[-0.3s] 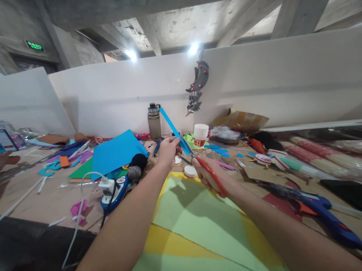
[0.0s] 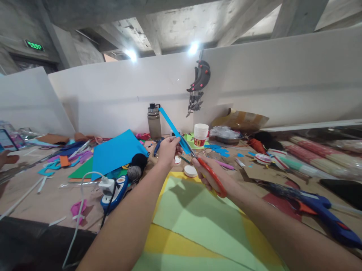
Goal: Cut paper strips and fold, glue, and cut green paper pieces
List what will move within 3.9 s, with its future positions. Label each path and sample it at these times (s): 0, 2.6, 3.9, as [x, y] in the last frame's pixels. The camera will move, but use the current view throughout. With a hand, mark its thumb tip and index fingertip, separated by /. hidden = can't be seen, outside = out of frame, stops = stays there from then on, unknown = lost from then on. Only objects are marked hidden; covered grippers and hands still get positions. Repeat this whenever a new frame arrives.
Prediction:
blue paper strip: [174, 130] [178, 136] [179, 137]

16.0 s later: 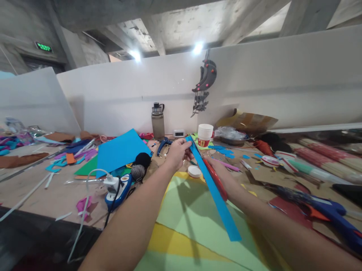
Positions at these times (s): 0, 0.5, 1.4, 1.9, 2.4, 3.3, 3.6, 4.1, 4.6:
blue paper strip: [210, 181] [214, 171] [237, 125] [202, 133] [169, 124] stops
red and yellow handled scissors: hidden [211, 158] [240, 142] [231, 142] [208, 160] stops
left hand: [194, 141]/[190, 145] [187, 139]/[184, 142] [210, 156]/[201, 154] [205, 149]/[198, 153] [177, 133]/[176, 135] stops

